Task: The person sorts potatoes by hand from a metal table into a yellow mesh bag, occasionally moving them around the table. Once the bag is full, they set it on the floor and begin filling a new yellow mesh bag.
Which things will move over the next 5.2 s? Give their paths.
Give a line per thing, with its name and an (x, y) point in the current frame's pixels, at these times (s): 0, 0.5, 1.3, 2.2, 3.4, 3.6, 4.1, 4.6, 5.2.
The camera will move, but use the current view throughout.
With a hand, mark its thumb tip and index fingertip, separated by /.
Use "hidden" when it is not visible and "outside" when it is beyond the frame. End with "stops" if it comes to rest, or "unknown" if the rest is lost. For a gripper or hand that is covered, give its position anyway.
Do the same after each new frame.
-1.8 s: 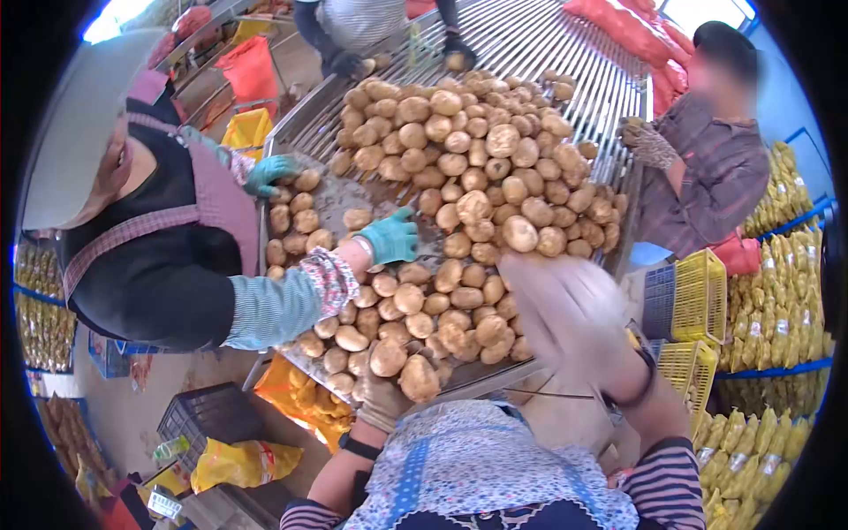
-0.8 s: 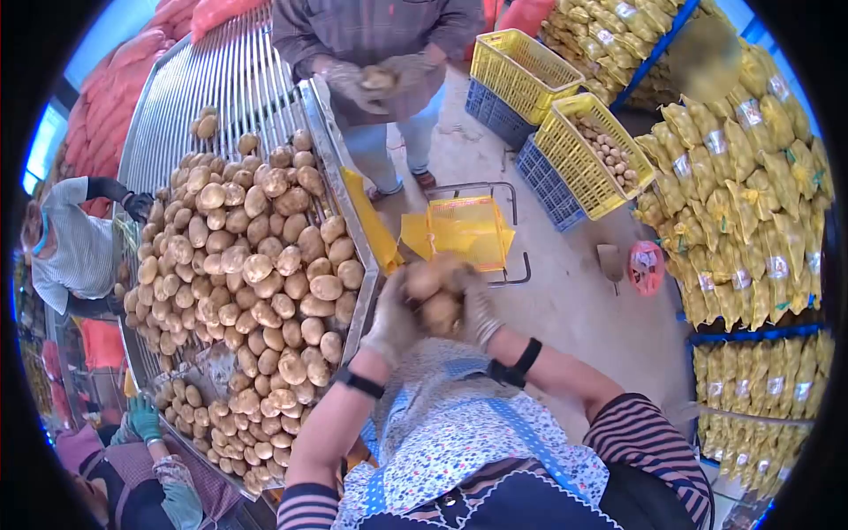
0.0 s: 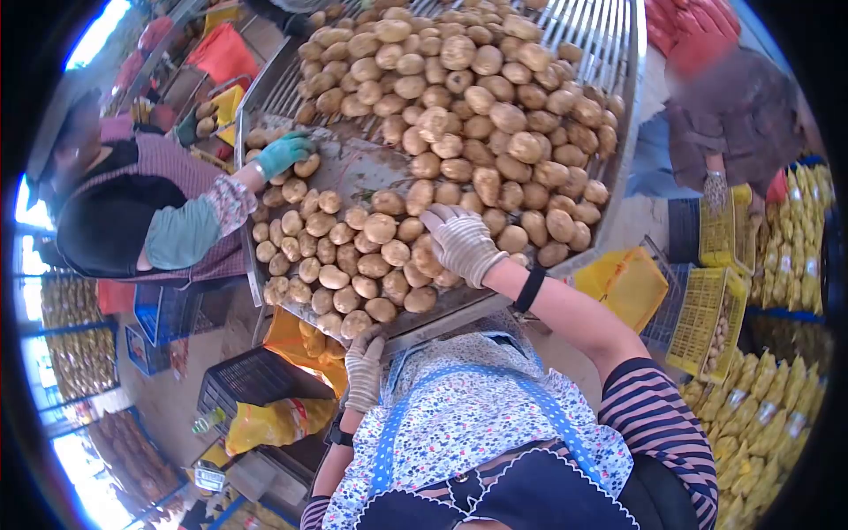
round tan potato: hidden (343, 279) (322, 268) (312, 255) hidden hidden hidden hidden hidden
oval tan potato: hidden hidden (332, 234) (315, 222) hidden hidden hidden hidden hidden
large oval potato: hidden hidden hidden hidden hidden hidden hidden (381, 209) (322, 220)
large mottled potato: hidden hidden hidden hidden hidden hidden (390, 121) (390, 121) (372, 189)
left hand: (380, 337)/(382, 326) (314, 250)/(338, 244) (307, 227)/(341, 229) (293, 219)/(325, 211) (571, 296)/(574, 295) (462, 298)/(474, 296) (356, 282)/(374, 277) (338, 213)/(356, 208) (304, 182)/(336, 177)
right hand: (432, 241)/(425, 220) (373, 233)/(371, 221) (392, 131)/(411, 124) (369, 115)/(386, 95) (628, 271)/(623, 266) (555, 210)/(552, 198) (499, 157)/(499, 156) (389, 191)/(400, 172) (340, 149)/(346, 147)

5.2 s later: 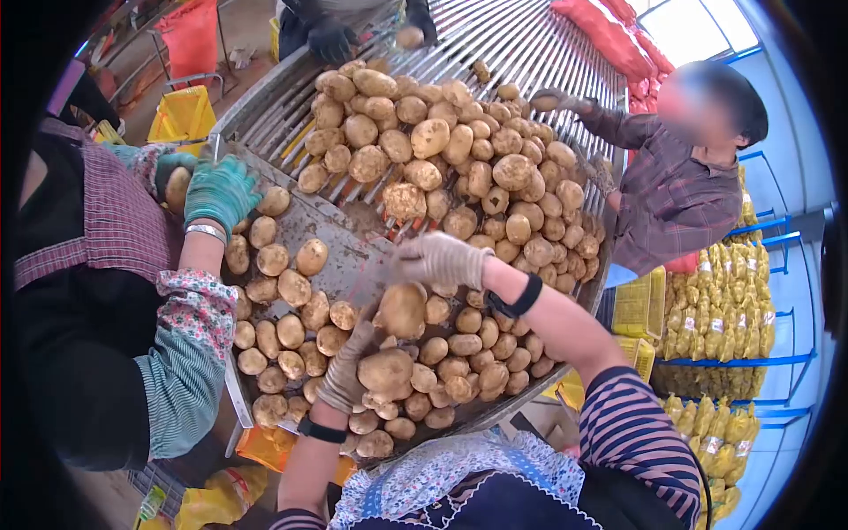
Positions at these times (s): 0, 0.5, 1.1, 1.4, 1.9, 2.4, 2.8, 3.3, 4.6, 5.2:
large oval potato: (386, 370) (409, 438) (491, 476) (450, 508) (395, 501) (555, 430) (586, 384) hidden hidden hidden
large mottled potato: (403, 309) (404, 375) (463, 431) (419, 469) (360, 442) (540, 386) hidden hidden hidden hidden
large scabby potato: (404, 201) (426, 245) (552, 377) (438, 479) hidden hidden hidden hidden hidden hidden
smooth oval potato: hidden hidden hidden hidden hidden hidden hidden (548, 343) (568, 385) (583, 384)
left hand: (368, 324)/(382, 303) (378, 397)/(408, 387) (472, 451)/(489, 431) (423, 500)/(440, 476) (370, 488)/(364, 458) (512, 435)/(497, 407) (515, 392)/(514, 370) (464, 360)/(458, 341) (564, 346)/(563, 328) (488, 379)/(479, 368)
right hand: (402, 276)/(398, 267) (417, 268)/(404, 247) (587, 370)/(553, 364) (454, 486)/(430, 470) (378, 467)/(370, 432) (586, 401)/(562, 393) (598, 384)/(585, 380) (550, 347)/(554, 333) (583, 360)/(561, 343) (597, 364)/(596, 359)

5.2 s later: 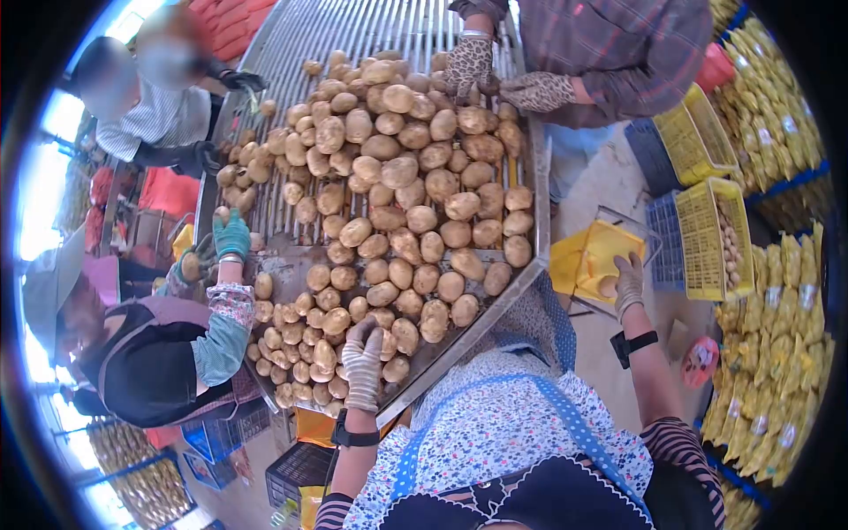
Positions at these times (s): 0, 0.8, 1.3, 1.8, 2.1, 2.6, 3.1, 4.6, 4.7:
large round potato: hidden hidden (288, 212) (586, 281) hidden hidden hidden hidden hidden
pale oval potato: hidden hidden (348, 160) (604, 307) hidden hidden hidden hidden hidden
round mottled potato: hidden hidden hidden hidden hidden hidden (413, 206) (617, 311) (638, 295)
oval tan potato: hidden hidden hidden hidden (295, 229) (295, 229) (287, 227) (598, 289) hidden
left hand: (377, 331)/(375, 321) (332, 211)/(317, 192) (266, 205)/(302, 201) (578, 265)/(578, 266) (570, 312)/(571, 300) (356, 377)/(363, 370) (303, 230)/(286, 218) (602, 291)/(605, 278) (623, 283)/(621, 273)
right hand: (612, 253)/(617, 245) (370, 175)/(347, 163) (336, 169)/(341, 156) (632, 283)/(599, 269) (617, 265)/(601, 260) (399, 198)/(402, 176) (419, 192)/(411, 181) (642, 288)/(619, 281) (626, 291)/(623, 280)

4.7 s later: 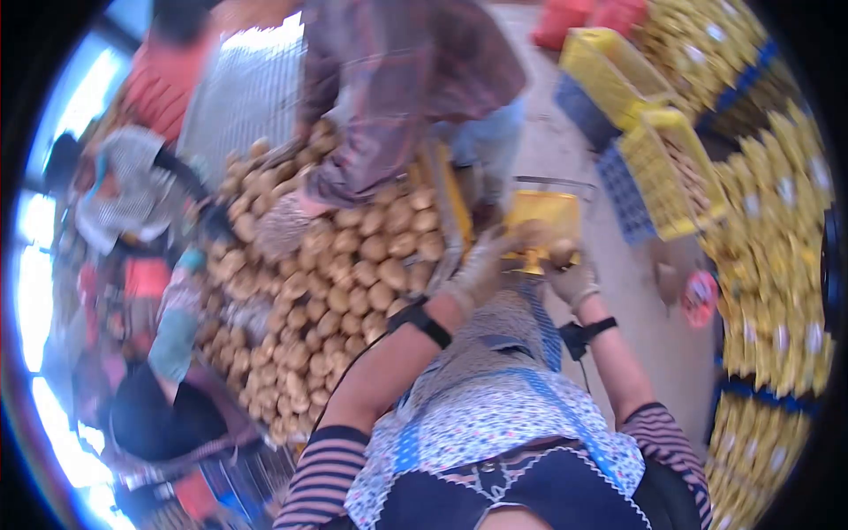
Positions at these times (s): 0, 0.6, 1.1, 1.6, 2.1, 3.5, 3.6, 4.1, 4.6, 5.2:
round tan potato: hidden hidden (300, 246) (311, 337) (454, 289) hidden hidden hidden hidden hidden
large brown potato: hidden hidden (234, 348) (253, 325) hidden hidden hidden hidden hidden hidden
pale oblong potato: hidden hidden hidden hidden hidden (291, 236) (272, 250) (398, 269) (629, 286) hidden
left hand: (514, 244)/(518, 235) (321, 410)/(327, 398) (261, 384)/(254, 374) (240, 330)/(242, 322) (347, 307)/(311, 280) (341, 341)/(309, 323) (343, 343)/(309, 323) (348, 331)/(311, 309) (382, 280)/(349, 254) (347, 321)/(312, 307)
right hand: (545, 251)/(543, 242) (312, 274)/(304, 250) (301, 257)/(297, 235) (292, 316)/(291, 318) (443, 265)/(433, 274) (309, 237)/(302, 231) (306, 257)/(308, 257) (400, 267)/(396, 265) (635, 261)/(634, 261) (561, 159)/(555, 156)

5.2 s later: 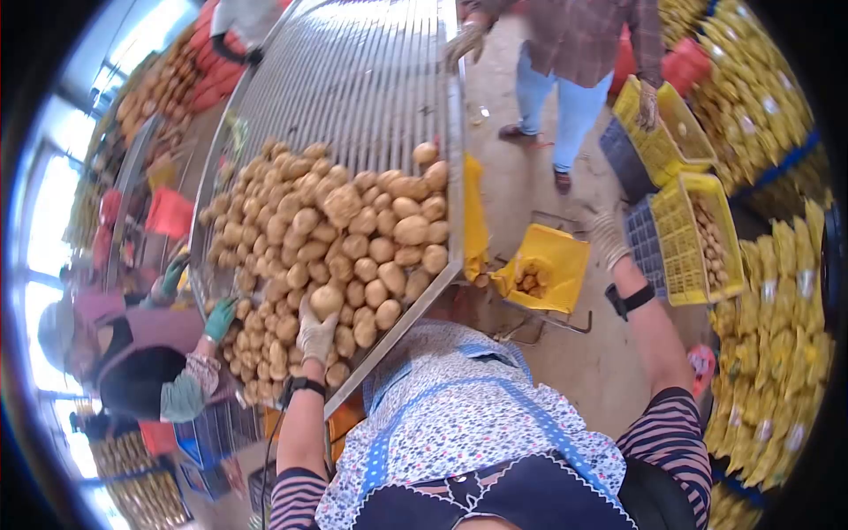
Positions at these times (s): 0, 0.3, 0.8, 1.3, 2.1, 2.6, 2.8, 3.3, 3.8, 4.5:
large smooth potato: (326, 302) (324, 304) (323, 303) (356, 295) hidden hidden hidden hidden hidden hidden
oval tan potato: hidden (405, 232) (461, 235) hidden hidden hidden hidden hidden hidden hidden
rough oblong potato: hidden hidden hidden hidden (336, 281) (278, 321) (274, 347) (242, 383) (239, 347) (518, 325)
left hand: (335, 313)/(308, 293) (318, 331)/(294, 313) (326, 329)/(312, 302) (318, 284)/(336, 282) (333, 291)/(320, 261) (263, 313)/(278, 299) (257, 331)/(273, 322) (224, 373)/(234, 363) (220, 338)/(235, 327) (363, 291)/(385, 281)
right hand: (570, 207)/(566, 202) (414, 242)/(409, 220) (446, 243)/(467, 220) (363, 282)/(368, 267) (341, 309)/(342, 259) (287, 330)/(282, 290) (300, 231)/(301, 199) (318, 211)/(333, 179) (300, 203)/(308, 174) (538, 294)/(524, 289)

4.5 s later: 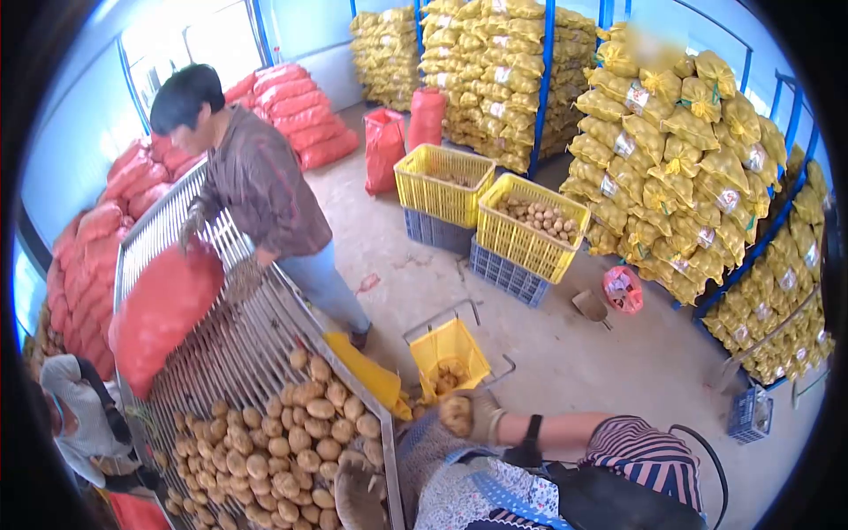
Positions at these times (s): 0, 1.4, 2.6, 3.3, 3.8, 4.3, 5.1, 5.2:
large oblong potato: hidden hidden (287, 490) (307, 499) (350, 475) hidden hidden hidden
left hand: (340, 479)/(347, 462) outside (282, 487)/(272, 473) (274, 508)/(277, 481) (339, 475)/(340, 476) (254, 497)/(226, 496) (238, 486)/(235, 476) (214, 499)/(226, 485)
right hand: (449, 384)/(438, 390) (249, 449)/(252, 450) (311, 500)/(270, 475) (279, 490)/(274, 482) (342, 481)/(328, 459) (442, 368)/(447, 368) (234, 467)/(215, 449) (219, 468)/(215, 436)

